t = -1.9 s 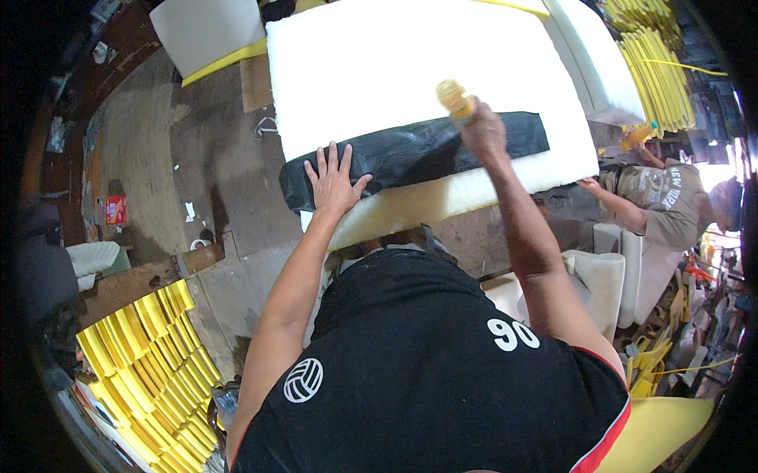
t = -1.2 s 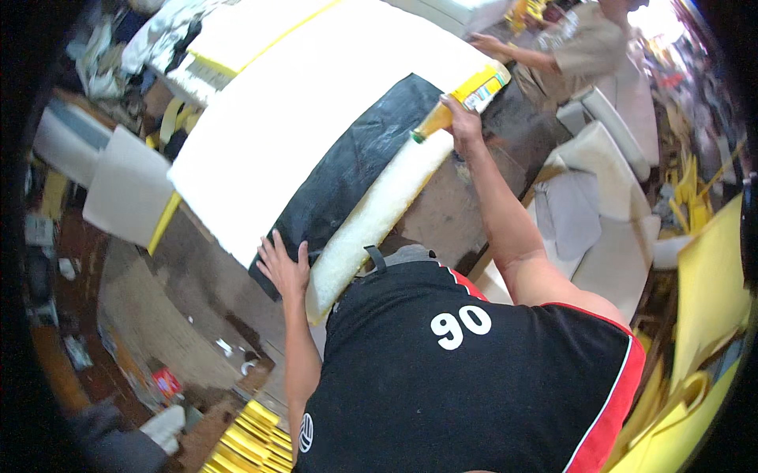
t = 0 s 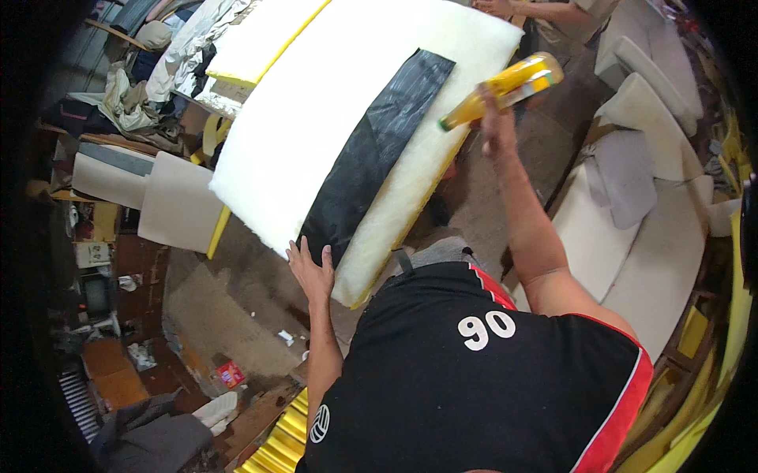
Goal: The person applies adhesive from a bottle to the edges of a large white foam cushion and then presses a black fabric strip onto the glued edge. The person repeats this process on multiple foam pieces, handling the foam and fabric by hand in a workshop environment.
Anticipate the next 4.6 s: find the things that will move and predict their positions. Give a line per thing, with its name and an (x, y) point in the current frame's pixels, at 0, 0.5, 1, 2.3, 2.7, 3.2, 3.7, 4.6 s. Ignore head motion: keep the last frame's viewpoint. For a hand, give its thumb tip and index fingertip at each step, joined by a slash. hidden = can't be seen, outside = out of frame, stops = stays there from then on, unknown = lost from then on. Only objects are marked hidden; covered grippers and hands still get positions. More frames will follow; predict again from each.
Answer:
glue bottle with yellow label and green cap: (502, 91) (411, 108) (364, 186) (355, 144) (338, 111) (304, 146) (344, 112) (372, 74)
left hand: (327, 249)/(303, 239) (345, 223)/(319, 213) (359, 220)/(329, 210) unknown
right hand: (482, 89)/(480, 88) (380, 143)/(388, 129) (375, 178)/(359, 168) (351, 175)/(349, 158) (339, 142)/(347, 128) (309, 173)/(315, 156) (342, 139)/(349, 124) (368, 97)/(379, 86)

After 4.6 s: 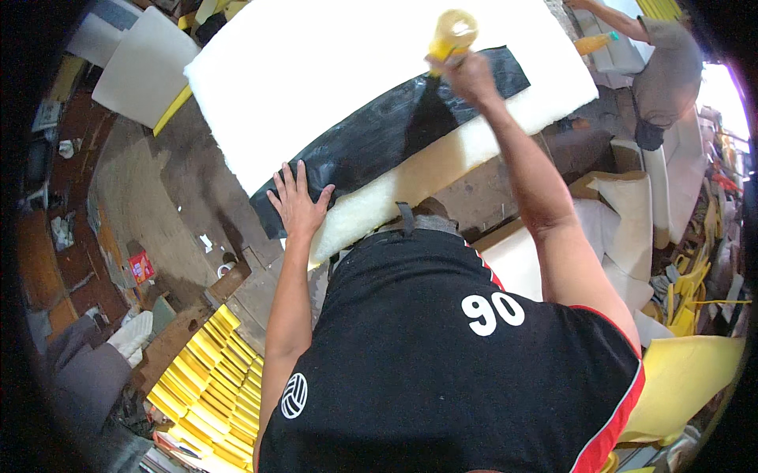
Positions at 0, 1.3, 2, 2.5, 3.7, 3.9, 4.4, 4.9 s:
glue bottle with yellow label and green cap: (450, 40) (533, 59) (522, 82) (538, 86) (331, 151) (320, 174) (332, 127) (323, 99)
right hand: (431, 62)/(446, 56) (513, 73)/(524, 68) (494, 95)/(499, 89) (506, 100)/(524, 94) (320, 196)/(323, 171) (323, 186)/(321, 161) (325, 156)/(331, 139) (312, 134)/(325, 115)

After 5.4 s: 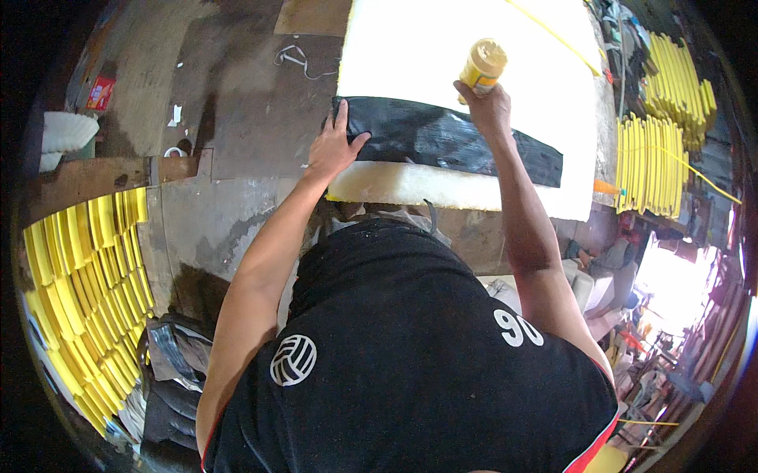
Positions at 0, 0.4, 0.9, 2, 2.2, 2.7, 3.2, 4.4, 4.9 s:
glue bottle with yellow label and green cap: (481, 70) (512, 91) (551, 142) (563, 179) (590, 172) (581, 190) (524, 185) (269, 291) (234, 305)
black fabric strip: (438, 136) (438, 136) (438, 136) (438, 136) (438, 136) (426, 143) (393, 124) (192, 393) (204, 412)
left hand: (366, 136)/(340, 102) (364, 135)/(339, 101) (356, 133)/(332, 99) (342, 133)/(323, 99) (342, 133)/(317, 98) (309, 129)/(304, 144) (264, 122)/(269, 121) (202, 437)/(197, 445) (217, 441)/(216, 450)
right hand: (450, 85)/(462, 85) (483, 104)/(495, 104) (524, 147)/(533, 147) (556, 176)/(562, 177) (571, 163)/(576, 169) (563, 181)/(571, 177) (504, 204)/(513, 193) (292, 302)/(279, 283) (251, 313)/(243, 299)

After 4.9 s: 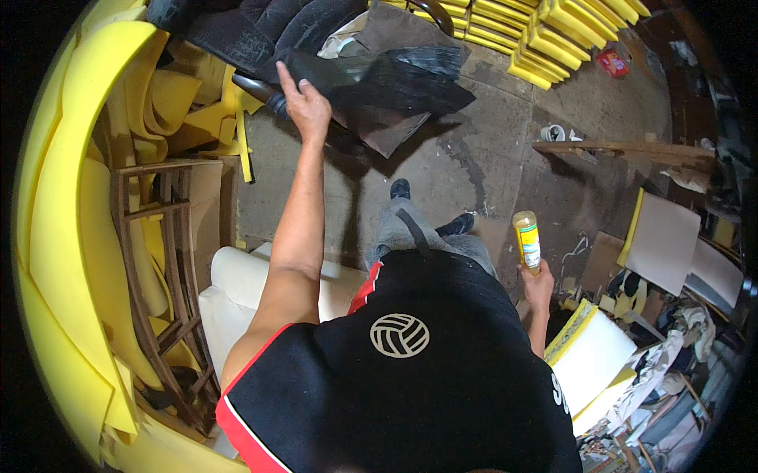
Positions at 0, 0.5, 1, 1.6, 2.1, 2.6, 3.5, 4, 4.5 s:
glue bottle with yellow label and green cap: (528, 245) (515, 213) (516, 213) (514, 225) (515, 241) (490, 281) (591, 275) (634, 289) (661, 328)
black fabric strip: (373, 91) (322, 110) (326, 125) (328, 127) (369, 113) stops
left hand: (304, 80)/(278, 62) (242, 127)/(216, 120) (247, 166)/(225, 165) (243, 165)/(218, 170) (287, 175)/(291, 183) (381, 162)/(380, 159) (481, 169)/(481, 167) (500, 150)/(506, 148) (578, 155)/(578, 154)
right hand: (525, 267)/(533, 259) (517, 237)/(525, 229) (518, 236)/(527, 230) (518, 249)/(525, 244) (508, 261)/(519, 263) (480, 293)/(484, 299) (583, 282)/(574, 286) (627, 291)/(625, 299) (663, 315)/(659, 317)

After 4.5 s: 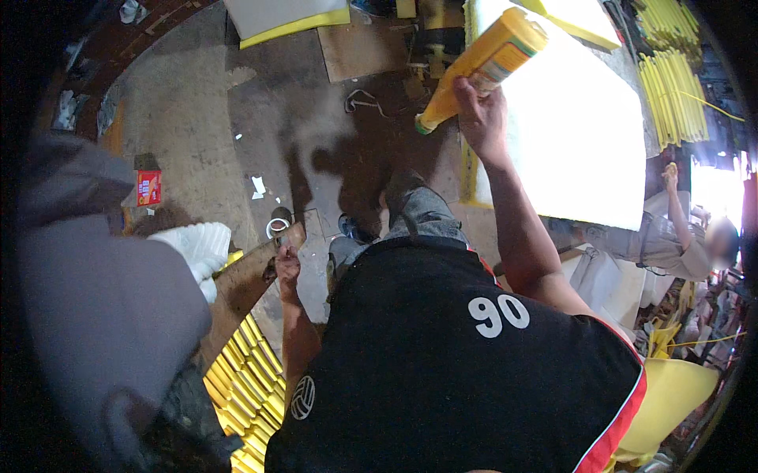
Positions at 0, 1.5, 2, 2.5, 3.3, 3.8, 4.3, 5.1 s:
glue bottle with yellow label and green cap: (483, 69) (447, 174) (390, 190) (385, 191) (414, 192) (417, 166) (412, 176) (410, 192)
left hand: (293, 254)/(290, 251) (513, 36)/(521, 41) (522, 94)/(549, 102) (518, 92)/(546, 110) (524, 93)/(555, 116) unknown
right hand: (454, 79)/(457, 73) (458, 145)/(455, 160) (410, 179)/(406, 185) (404, 185)/(402, 191) (434, 193)/(427, 196) (438, 167)/(434, 171) (433, 179)/(427, 182) (422, 192)/(422, 190)

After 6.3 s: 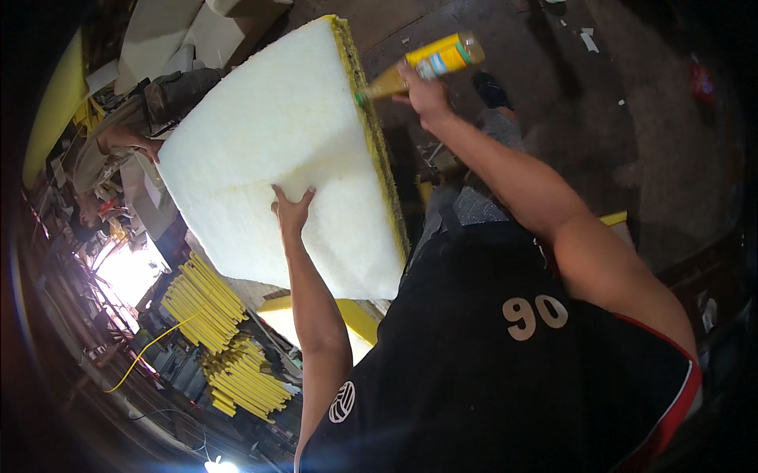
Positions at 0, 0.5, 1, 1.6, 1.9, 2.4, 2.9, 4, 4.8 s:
glue bottle with yellow label and green cap: (424, 66) (435, 81) (429, 73) (437, 105) (434, 98) (433, 94) (418, 30) (424, 52) (433, 97)
right hand: (401, 67)/(404, 70) (412, 79)/(419, 82) (411, 67)/(415, 72) (414, 104)/(417, 109) (413, 96)/(414, 99) (416, 94)/(419, 97) (401, 27)/(406, 33) (399, 47)/(403, 50) (407, 92)/(410, 95)

